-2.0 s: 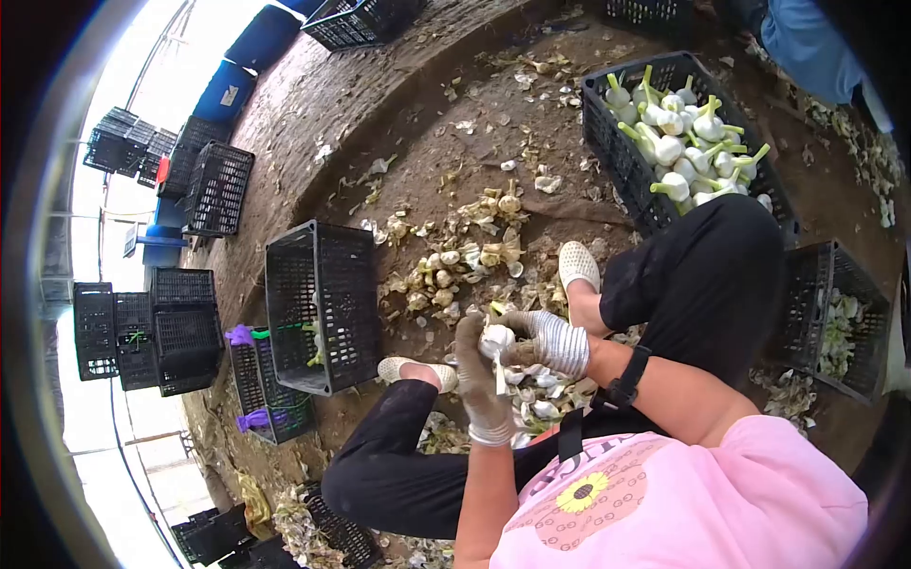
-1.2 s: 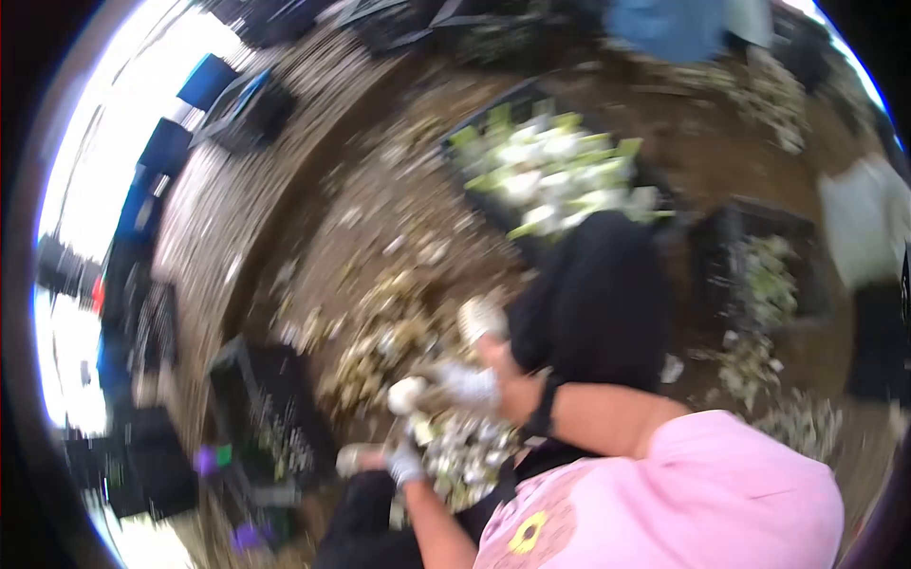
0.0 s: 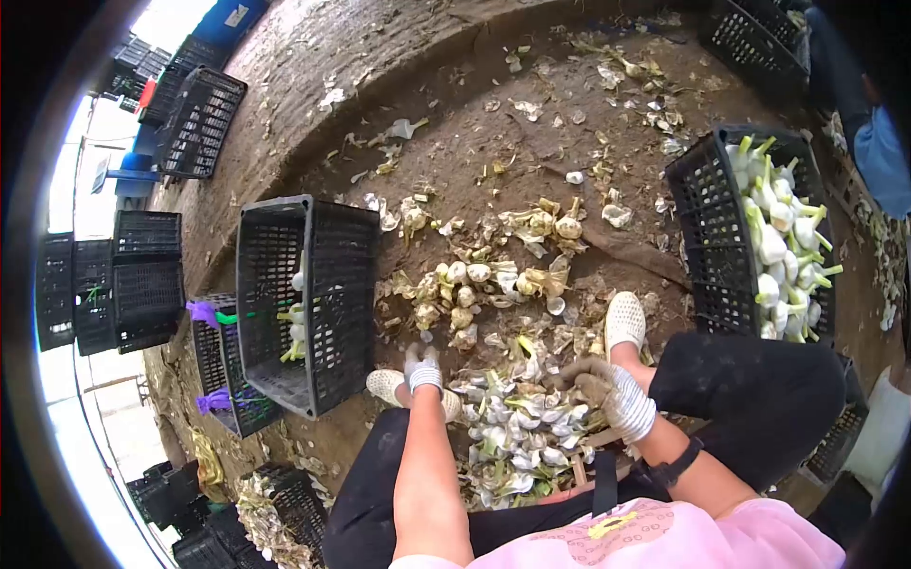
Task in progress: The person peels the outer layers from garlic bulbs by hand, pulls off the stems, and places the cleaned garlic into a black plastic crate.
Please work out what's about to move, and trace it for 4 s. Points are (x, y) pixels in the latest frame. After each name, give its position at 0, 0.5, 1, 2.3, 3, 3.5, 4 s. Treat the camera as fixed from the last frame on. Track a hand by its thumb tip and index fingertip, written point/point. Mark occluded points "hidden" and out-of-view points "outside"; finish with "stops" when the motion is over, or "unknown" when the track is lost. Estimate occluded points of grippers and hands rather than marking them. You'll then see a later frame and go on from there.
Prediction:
garlic bulb with green stem: hidden hidden hidden (598, 463) (566, 486) (605, 469) (597, 476)
left hand: (429, 343)/(417, 343) (440, 335)/(434, 329) (448, 325)/(427, 321) (601, 463)/(592, 458) (556, 495)/(566, 461) (623, 475)/(594, 447) (613, 483)/(584, 456)
right hand: (577, 379)/(564, 377) (568, 387)/(560, 385) (570, 380)/(562, 376) (626, 450)/(607, 428) (605, 459)/(588, 444) (634, 459)/(614, 431) (622, 476)/(610, 451)

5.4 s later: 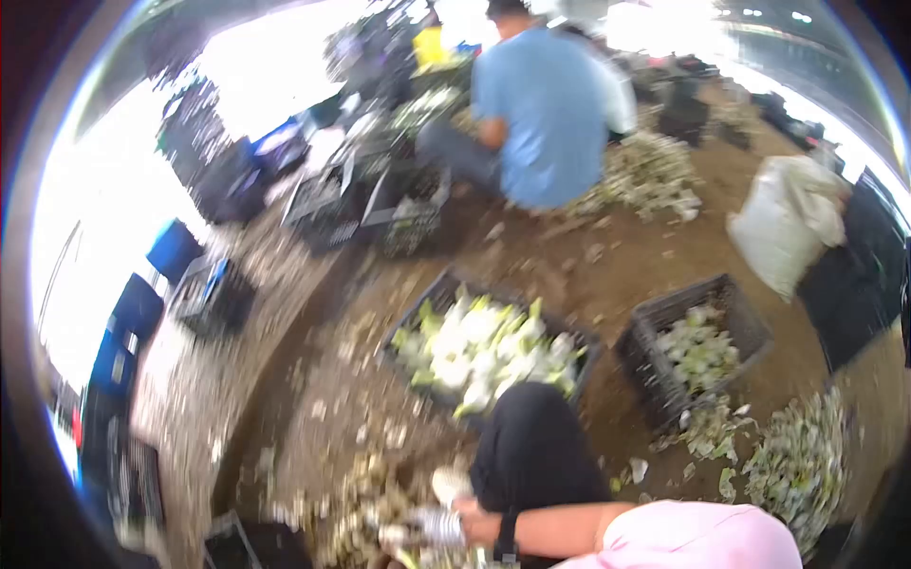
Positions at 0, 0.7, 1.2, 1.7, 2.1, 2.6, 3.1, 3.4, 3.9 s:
garlic bulb with green stem: (394, 536) (391, 546) (392, 551) (398, 566) (397, 557) (390, 562) (389, 545) (393, 399) hidden
left hand: (389, 558)/(389, 550) (398, 556)/(404, 560) outside (379, 562)/(377, 563) outside outside outside (427, 567)/(411, 556) (338, 543)/(333, 544)
right hand: (413, 546)/(402, 536) (397, 557)/(389, 538) (405, 559)/(394, 550) outside/(390, 556) (399, 558)/(388, 545) (394, 550)/(378, 551) (397, 548)/(385, 543) (397, 477)/(381, 468) (401, 543)/(400, 543)

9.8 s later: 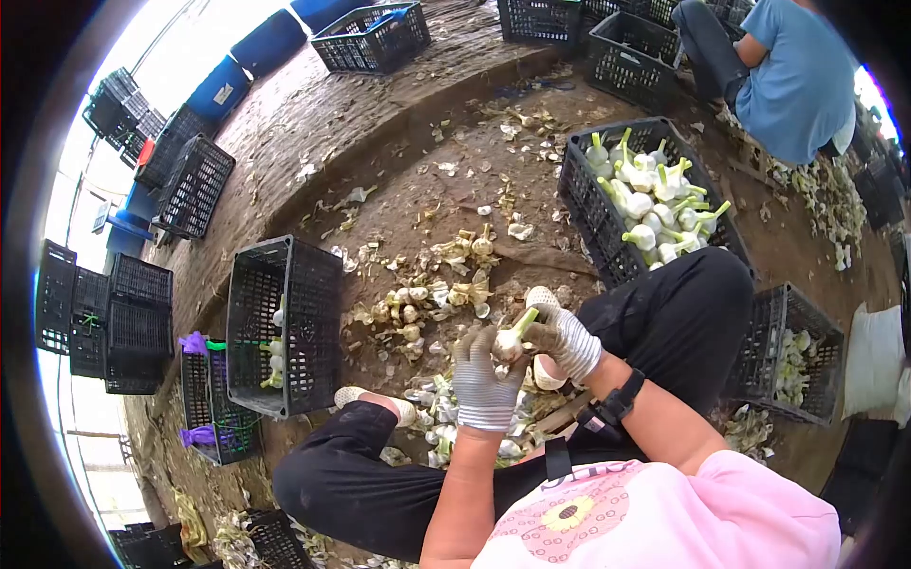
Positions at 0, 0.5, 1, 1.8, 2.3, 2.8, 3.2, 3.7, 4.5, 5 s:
garlic bulb with green stem: (508, 343) (504, 349) (484, 366) (465, 340) (544, 270) hidden hidden hidden hidden hidden
left hand: (521, 356)/(494, 328) (517, 361)/(493, 334) (463, 351)/(479, 349) (443, 334)/(467, 321) (537, 249)/(560, 258) (474, 298)/(472, 291) (448, 364)/(436, 365) (505, 384)/(498, 360) (495, 252)/(482, 232) (493, 279)/(488, 255)
right hand: (522, 328)/(516, 313) (517, 338)/(507, 329) (500, 372)/(494, 356) (521, 302)/(497, 300) (527, 316)/(525, 311) (566, 339)/(544, 352) (672, 258)/(642, 269) (684, 174)/(664, 177) (656, 169)/(633, 173) (536, 259)/(532, 245)

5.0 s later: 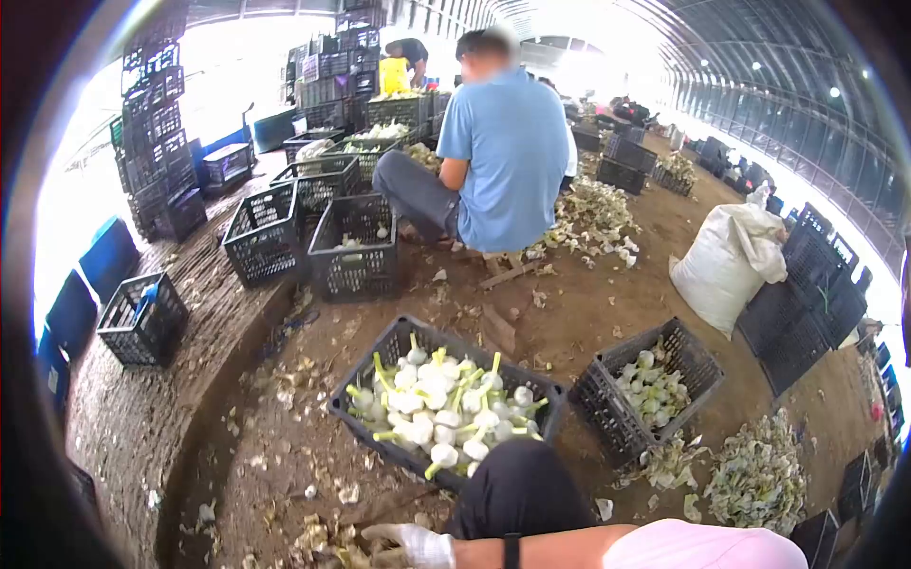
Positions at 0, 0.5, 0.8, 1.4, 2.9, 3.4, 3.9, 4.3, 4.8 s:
left hand: outside/(338, 562) outside outside outside outside outside unknown
right hand: (372, 558)/(362, 541) outside outside outside outside outside unknown

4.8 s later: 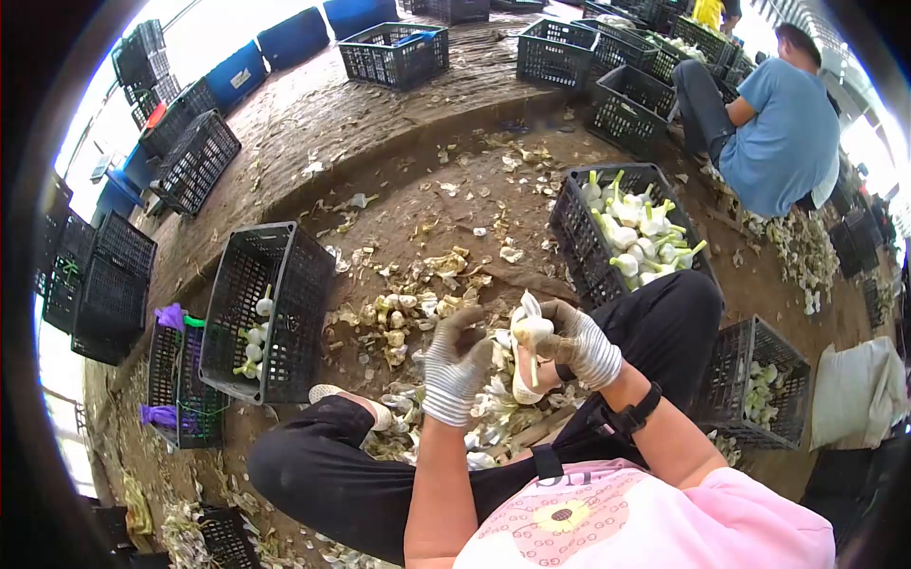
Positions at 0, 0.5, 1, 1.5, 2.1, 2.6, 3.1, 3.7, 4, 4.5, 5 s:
garlic bulb with long stem: (531, 329) (536, 334) (537, 342) (532, 361) (550, 339) (531, 359) (544, 343) hidden hidden hidden hidden
brownish garlic bulb: hidden hidden hidden hidden hidden hidden hidden hidden hidden (372, 301) (480, 321)
left hand: (493, 341)/(477, 311) (473, 322)/(472, 319) (518, 352)/(512, 343) (503, 350)/(502, 351) (517, 351)/(511, 335) (486, 343)/(489, 340) (515, 355)/(514, 339) (473, 348)/(472, 351) (381, 339)/(372, 340) (381, 309)/(372, 296) (492, 337)/(470, 302)
right hand: (534, 348)/(529, 317) (538, 343)/(536, 322) (528, 367)/(544, 328) (545, 361)/(529, 342) (548, 353)/(552, 322) (535, 368)/(532, 336) (562, 341)/(546, 332) (521, 300)/(500, 313) (495, 312)/(483, 323) (472, 325)/(469, 330) (498, 309)/(492, 304)

